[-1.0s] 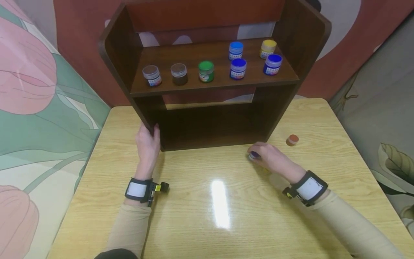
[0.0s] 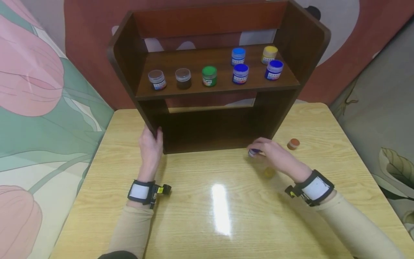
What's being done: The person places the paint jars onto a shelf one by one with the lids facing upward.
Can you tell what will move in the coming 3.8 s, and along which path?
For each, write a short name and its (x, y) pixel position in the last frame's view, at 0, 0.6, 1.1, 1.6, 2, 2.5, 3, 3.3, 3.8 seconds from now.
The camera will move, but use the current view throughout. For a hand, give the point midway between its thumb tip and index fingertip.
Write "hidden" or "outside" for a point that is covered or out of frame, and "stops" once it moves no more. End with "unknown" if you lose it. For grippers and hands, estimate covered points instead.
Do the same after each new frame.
purple paint jar: (254, 153) (256, 133) (254, 121) (254, 113) (255, 106) (252, 98) (251, 89) (248, 83) hidden
right hand: (252, 154) (254, 134) (254, 122) (254, 114) (255, 107) (252, 98) (250, 90) (248, 83) unknown

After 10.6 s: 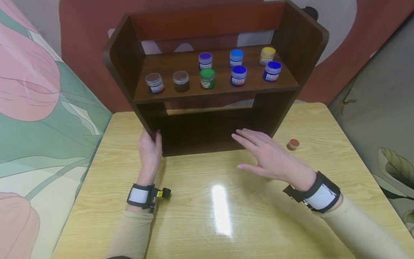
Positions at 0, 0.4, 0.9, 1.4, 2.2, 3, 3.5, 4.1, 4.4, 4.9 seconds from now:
yellow paint jar: hidden hidden (267, 173) (265, 172) (257, 164) (253, 161) stops
right hand: (236, 151) (253, 166) (266, 175) (265, 174) (255, 165) (256, 161) (253, 161) stops

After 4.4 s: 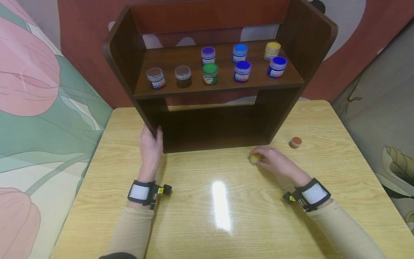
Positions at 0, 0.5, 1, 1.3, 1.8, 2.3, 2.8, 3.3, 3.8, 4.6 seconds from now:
right hand: (256, 159) (254, 157) (254, 158) (254, 157) (255, 157) (256, 157) (254, 157) (254, 157) (253, 157) (252, 151)

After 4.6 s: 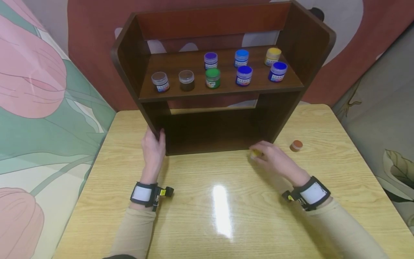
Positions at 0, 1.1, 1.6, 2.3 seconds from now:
yellow paint jar: (256, 154) (246, 135) (239, 126) hidden
right hand: (253, 154) (246, 136) (238, 126) unknown

